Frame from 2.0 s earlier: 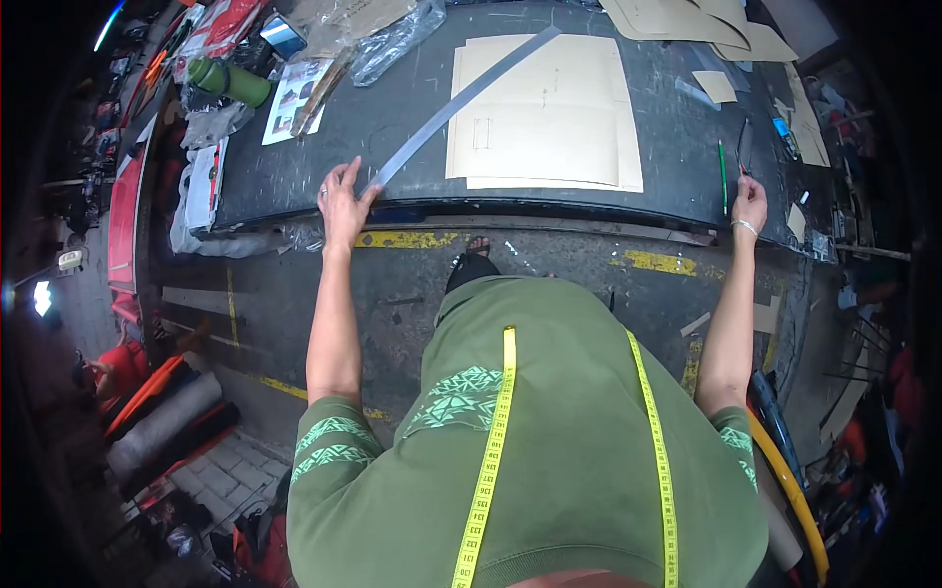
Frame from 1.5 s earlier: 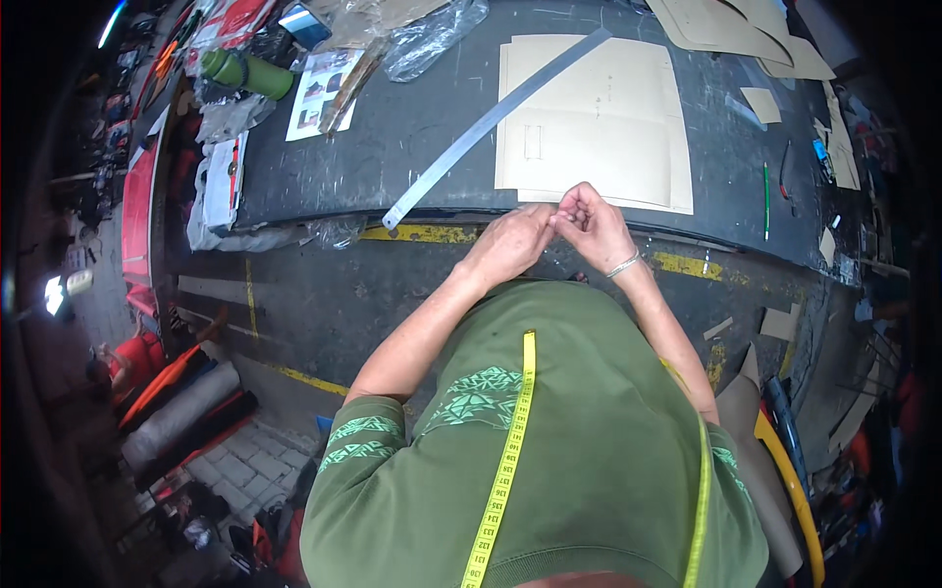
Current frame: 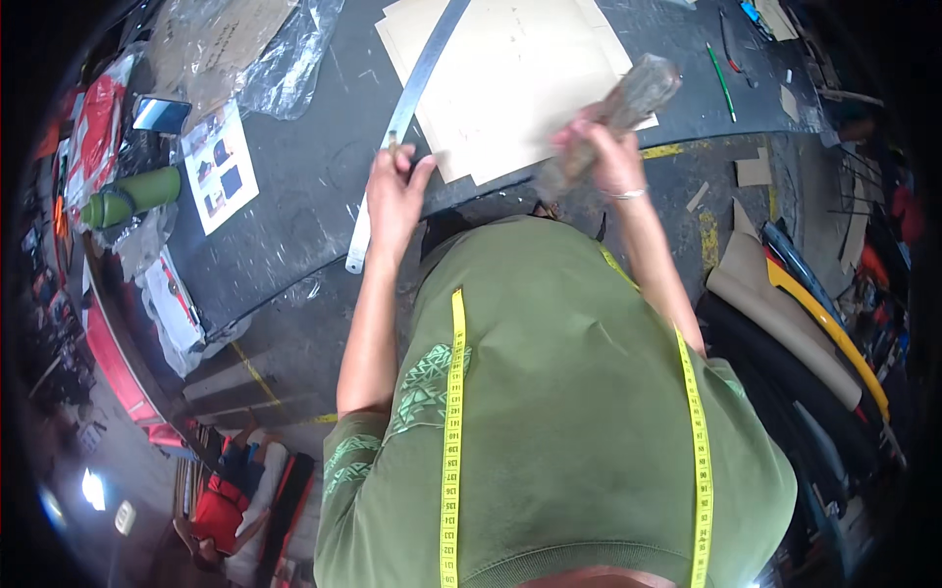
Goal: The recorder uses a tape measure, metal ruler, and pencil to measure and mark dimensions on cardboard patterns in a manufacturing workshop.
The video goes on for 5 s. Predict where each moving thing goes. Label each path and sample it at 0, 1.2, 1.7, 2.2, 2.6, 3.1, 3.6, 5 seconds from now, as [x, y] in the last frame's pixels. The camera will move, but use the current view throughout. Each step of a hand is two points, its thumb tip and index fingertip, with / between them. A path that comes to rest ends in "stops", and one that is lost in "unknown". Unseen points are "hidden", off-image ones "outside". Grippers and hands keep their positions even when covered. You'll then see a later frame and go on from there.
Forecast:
small metal hole punch: [393, 148] [360, 145] [368, 140] [374, 140] [378, 141] [383, 136] [381, 104] [349, 125]
worn wooden striking block: [606, 126] [575, 190] [515, 204] [516, 206] [487, 193] [383, 164] [466, 164] [506, 173]
wide cardboard pattern sheet with drawn rectangle: [508, 76] [476, 122] [463, 129] stops
left hand: [442, 162]/[417, 157] [368, 156]/[376, 147] [376, 141]/[378, 132] [382, 142]/[383, 133] [386, 143]/[385, 135] [395, 146]/[390, 138] [382, 101]/[390, 98] [362, 125]/[366, 123]
right hand: [583, 119]/[576, 121] [572, 197]/[596, 177] [524, 207]/[540, 176] [524, 209]/[538, 171] [492, 193]/[505, 141] [389, 179]/[364, 113] [471, 157]/[483, 92] [512, 176]/[541, 128]

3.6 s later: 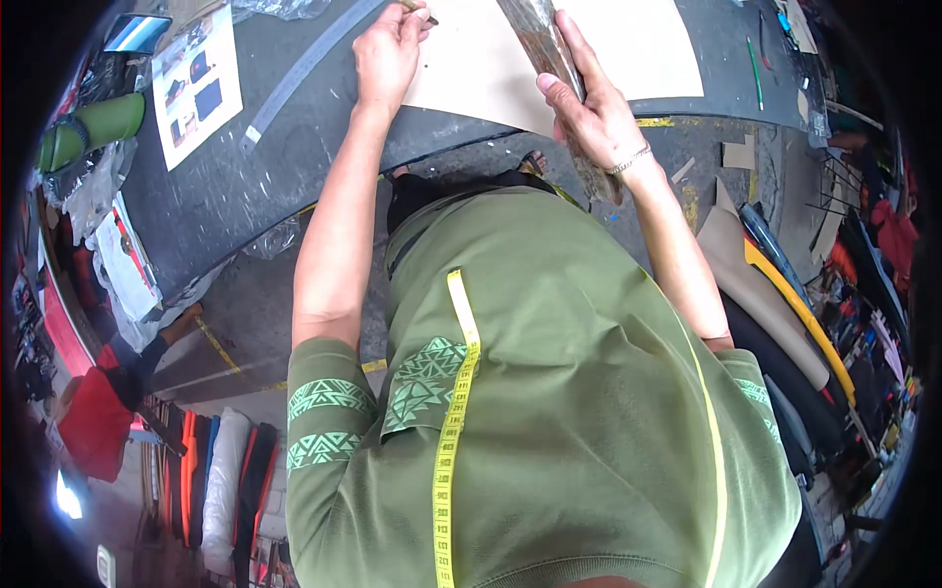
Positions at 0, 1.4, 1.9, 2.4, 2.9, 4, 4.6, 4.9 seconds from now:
small metal hole punch: [418, 13] [375, 32] [400, 42] [414, 25] [416, 23] [445, 132] [403, 118] [333, 152]
worn wooden striking block: [559, 81] [586, 103] [590, 138] [590, 144] [559, 96] [699, 71] [693, 65] [693, 65]
wide cardboard pattern sheet with drawn rectangle: [493, 56] [493, 56] [525, 62] [502, 73] [488, 79] [488, 79] [509, 25] [471, 70]
left hand: [422, 9]/[428, 9] [394, 31]/[394, 32] [415, 42]/[415, 40] [428, 28]/[426, 23] [430, 29]/[428, 26] [453, 138]/[460, 154] [460, 111]/[430, 125] [384, 159]/[353, 159]
right hand: [541, 80]/[561, 17] [570, 111]/[597, 70] [577, 162]/[578, 139] [580, 168]/[585, 134] [544, 101]/[563, 44] [690, 60]/[714, 28] [546, 66]/[540, 35] [494, 86]/[483, 48]

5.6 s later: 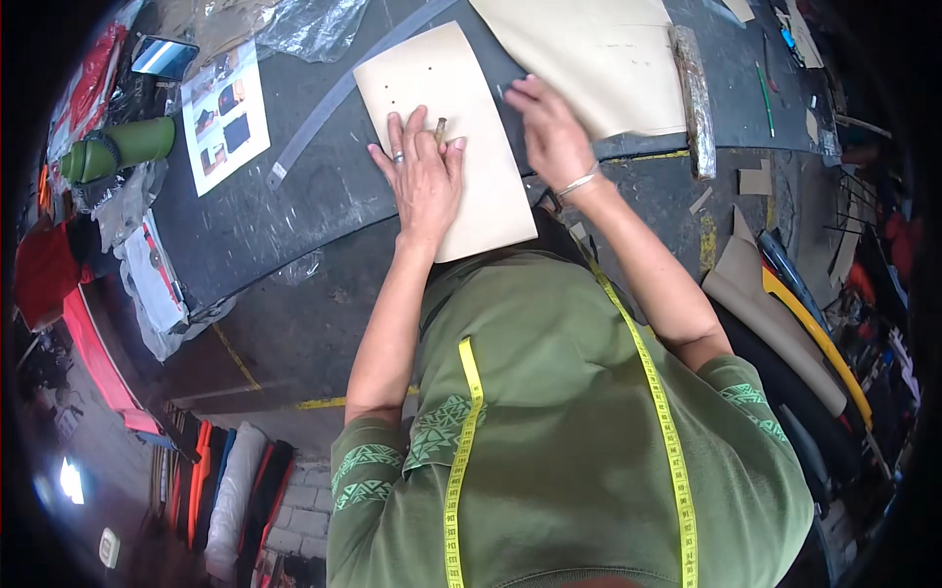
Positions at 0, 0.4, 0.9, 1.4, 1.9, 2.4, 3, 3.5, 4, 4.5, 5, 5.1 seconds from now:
small metal hole punch: [440, 132] [445, 139] [408, 94] [413, 56] [416, 55] [410, 58] [428, 53] [432, 50] [374, 85] stops
worn wooden striking block: [695, 100] [695, 100] [695, 100] [695, 100] [695, 100] [696, 100] [532, 100] [504, 108] [492, 133] stops
left hand: [463, 144]/[439, 138] [468, 153]/[438, 152] [432, 101]/[404, 100] [425, 59]/[426, 53] [418, 58]/[423, 58] [423, 58]/[424, 60] [441, 60]/[433, 60] [445, 62]/[431, 62] [383, 82]/[389, 80] [376, 77]/[380, 77] stops
right hand: [523, 122]/[503, 96] [468, 124]/[453, 89] [460, 139]/[461, 83] [468, 136]/[451, 66] [647, 71]/[672, 53] [685, 94]/[718, 89] [527, 75]/[533, 36] [501, 82]/[516, 43] [487, 114]/[501, 77] stops

